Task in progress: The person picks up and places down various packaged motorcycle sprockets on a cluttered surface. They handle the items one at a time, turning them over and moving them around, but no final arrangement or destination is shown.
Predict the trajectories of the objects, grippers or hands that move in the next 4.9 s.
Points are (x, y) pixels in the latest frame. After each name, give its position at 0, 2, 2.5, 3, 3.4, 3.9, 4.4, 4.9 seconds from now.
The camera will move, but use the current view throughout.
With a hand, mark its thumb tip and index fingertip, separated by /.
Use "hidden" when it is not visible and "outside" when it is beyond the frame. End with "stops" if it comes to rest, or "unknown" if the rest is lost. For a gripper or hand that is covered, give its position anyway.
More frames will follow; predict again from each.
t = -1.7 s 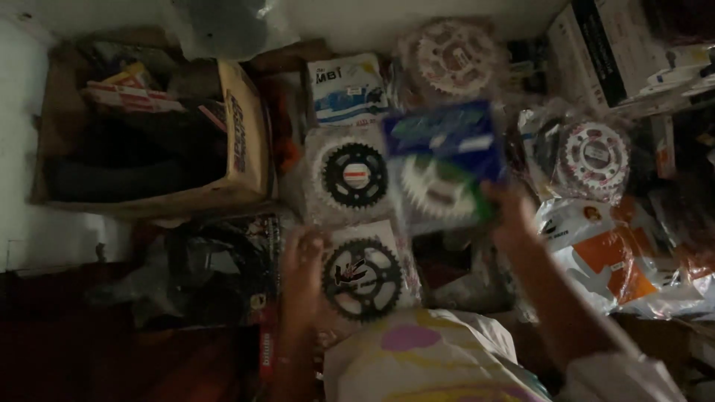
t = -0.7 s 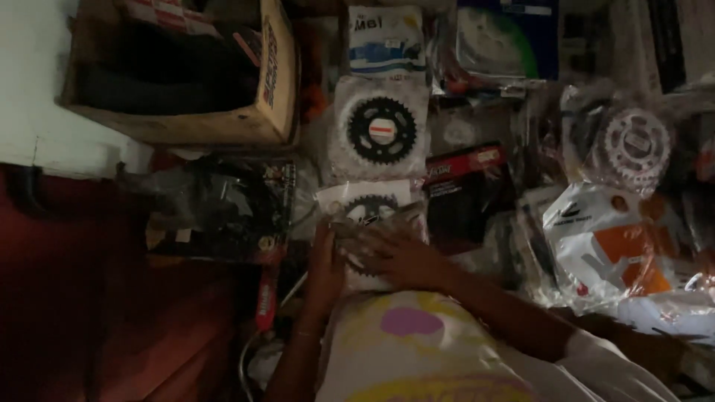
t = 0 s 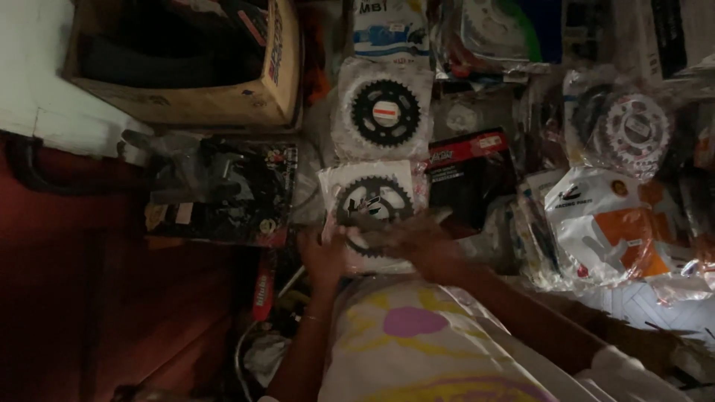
silver sprocket in clear red-printed bag: hidden (376, 218) (376, 218) (376, 218) (383, 216) (424, 189) (487, 122) (514, 5)
small grey wiping rag: (391, 234) (457, 131) (386, 175) (397, 223) (436, 248) (460, 197) (486, 141) (512, 86)
left hand: (344, 230)/(330, 231) (345, 224)/(332, 194) (351, 225)/(329, 201) (342, 208)/(331, 212) (347, 200)/(342, 201) (356, 163)/(363, 179) (373, 161)/(379, 163) (336, 216)/(337, 210)
right hand: (408, 256)/(385, 248) (456, 149)/(458, 123) (395, 197)/(380, 183) (405, 247)/(391, 233) (438, 251)/(435, 234) (461, 236)/(462, 210) (492, 174)/(484, 145) (526, 55)/(509, 61)

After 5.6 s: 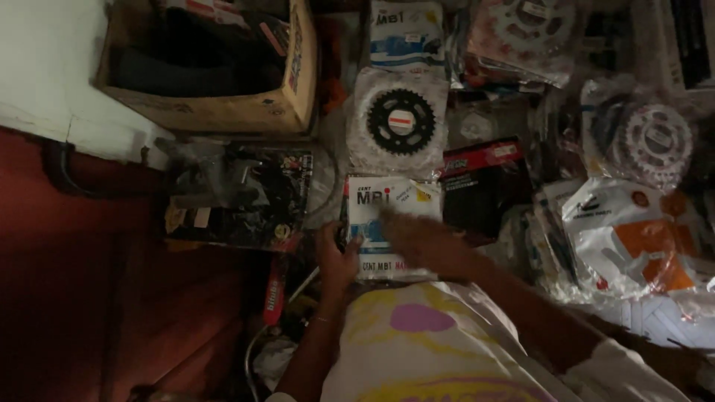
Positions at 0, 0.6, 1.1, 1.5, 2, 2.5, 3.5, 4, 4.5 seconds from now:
white and blue MBI packet: (393, 227) (396, 230) (424, 228) (469, 180) (544, 17) (532, 14) stops
white and blue MBI packet: hidden hidden (414, 219) (414, 219) (414, 219) (414, 219) (387, 241) (420, 245) (454, 205)
small grey wiping rag: (390, 221) (395, 239) (458, 290) (434, 264) (402, 231) (368, 195) (427, 233) (466, 258) (514, 188)
left hand: (361, 236)/(341, 222) (367, 227)/(357, 233) (391, 217)/(385, 234) (405, 209)/(405, 203) (352, 222)/(344, 205) (352, 236)/(349, 210) (364, 238)/(345, 233) (391, 235)/(382, 225) (417, 204)/(405, 195)
right hand: (400, 252)/(387, 230) (412, 276)/(397, 262) (459, 270)/(456, 261) (511, 203)/(503, 207) (573, 50)/(584, 62) (382, 222)/(371, 200) (424, 277)/(416, 248) (457, 262)/(463, 254) (469, 232)/(469, 225)

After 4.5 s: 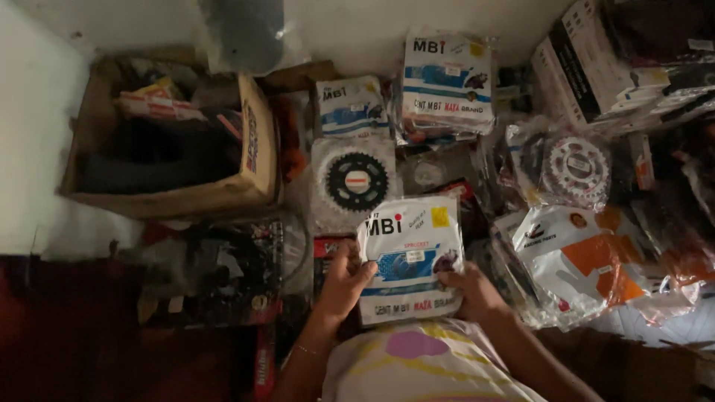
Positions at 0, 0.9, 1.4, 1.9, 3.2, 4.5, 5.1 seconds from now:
white and blue MBI packet: (410, 259) (442, 95) (442, 95) (442, 95) (442, 95) hidden hidden
black packet with red header: (327, 255) (327, 255) (327, 255) (327, 255) (365, 288) (463, 94) (442, 92)
small grey wiping rag: (466, 229) (515, 67) (343, 272) (355, 255) hidden hidden (447, 200)
left hand: (382, 262)/(370, 255) (335, 290)/(315, 270) (328, 282)/(313, 274) (327, 281)/(313, 274) (324, 281)/(315, 285) (362, 257)/(358, 243) (333, 310)/(323, 296)
right hand: (437, 277)/(437, 271) (514, 71)/(512, 60) (330, 290)/(327, 275) (363, 274)/(356, 260) (418, 304)/(415, 283) (487, 112)/(480, 120) (454, 204)/(455, 182)

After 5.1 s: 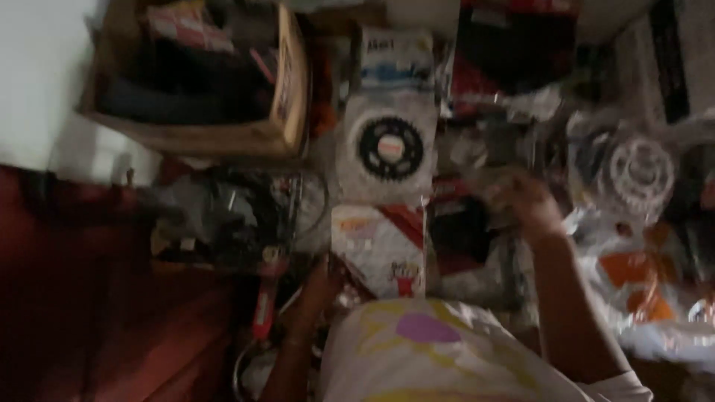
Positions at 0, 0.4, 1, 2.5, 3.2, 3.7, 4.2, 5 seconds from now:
white and red GRS packet: (380, 252) (380, 252) (380, 252) (435, 188) (492, 156) (531, 40) (536, 48) (536, 48)
white and orange KC packet: hidden hidden hidden (411, 278) (369, 229) (377, 233) (400, 206) (385, 215)
small grey wiping rag: (489, 188) (364, 285) (384, 274) hidden hidden hidden (385, 210) hidden
left hand: (343, 273)/(335, 257) (342, 277)/(339, 264) (346, 273)/(339, 265) (391, 193)/(384, 193) (340, 225)/(359, 228) (341, 231)/(354, 223) (361, 212)/(382, 210) (344, 201)/(368, 191)
right hand: (497, 193)/(503, 169) (374, 300)/(358, 283) (371, 308)/(357, 277) (484, 236)/(471, 197) (546, 163)/(538, 152) (586, 57)/(590, 42) (391, 238)/(379, 203) (483, 234)/(486, 210)

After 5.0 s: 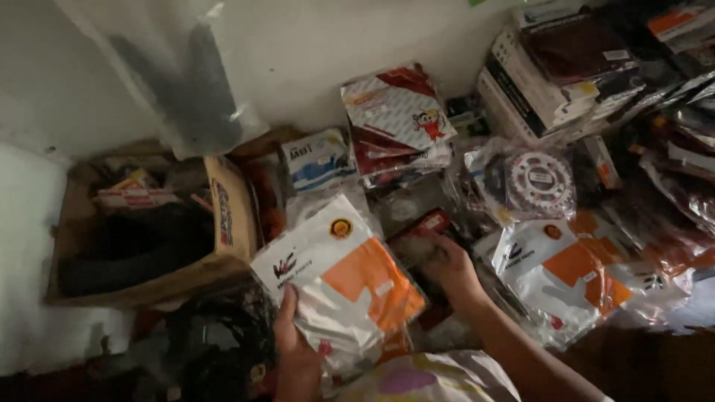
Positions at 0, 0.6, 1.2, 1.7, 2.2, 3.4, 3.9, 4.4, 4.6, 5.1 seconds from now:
white and orange KC packet: (338, 285) (402, 185) (403, 136) (403, 136) (403, 136) (403, 136) hidden hidden hidden hidden
white and orange KC packet: (380, 355) (380, 355) (380, 355) (380, 355) (380, 355) (416, 185) (400, 132) stops
small grey wiping rag: hidden hidden (448, 226) (350, 338) (336, 350) hidden (459, 166) (341, 330) (374, 297) (380, 340)
left hand: (288, 290)/(308, 272) (310, 299)/(320, 286) (322, 355)/(313, 340) (321, 358)/(315, 356) (335, 372)/(332, 366) (341, 321)/(346, 312) (339, 345)/(331, 323) (343, 350)/(337, 335) (357, 358)/(338, 319) (353, 356)/(336, 318)
right hand: (423, 267)/(417, 246) (440, 209)/(440, 204) (444, 209)/(441, 206) (376, 360)/(359, 345) (367, 376)/(339, 353) (467, 201)/(463, 197) (471, 159)/(470, 148) (372, 352)/(347, 335) (366, 322)/(351, 286) (384, 353)/(378, 341)

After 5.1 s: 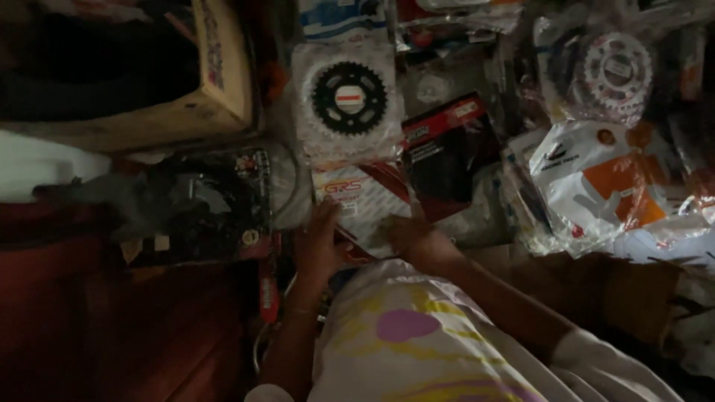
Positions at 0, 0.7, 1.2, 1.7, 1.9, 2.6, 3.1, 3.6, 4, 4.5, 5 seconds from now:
white and red GRS packet: (364, 210) (364, 210) (392, 236) outside outside outside stops
small grey wiping rag: (385, 234) hidden hidden hidden hidden (413, 165) (385, 207) (379, 236) (413, 232) (407, 234) (424, 227)
left hand: (352, 245)/(340, 204) (355, 260)/(352, 262) (420, 309)/(415, 305) (338, 201)/(338, 195) (339, 210)/(337, 199) (344, 237)/(344, 196) (355, 249)/(334, 209) (350, 244)/(333, 210) (354, 238)/(333, 210) (351, 241)/(332, 213) (357, 243)/(345, 217)
right hand: (388, 247)/(383, 235) (400, 238)/(406, 228) (438, 239)/(434, 243) outside outside (414, 147)/(409, 137) (393, 215)/(381, 198) (404, 229)/(387, 216) (416, 234)/(427, 232) (397, 206)/(398, 208) (421, 177)/(420, 170)

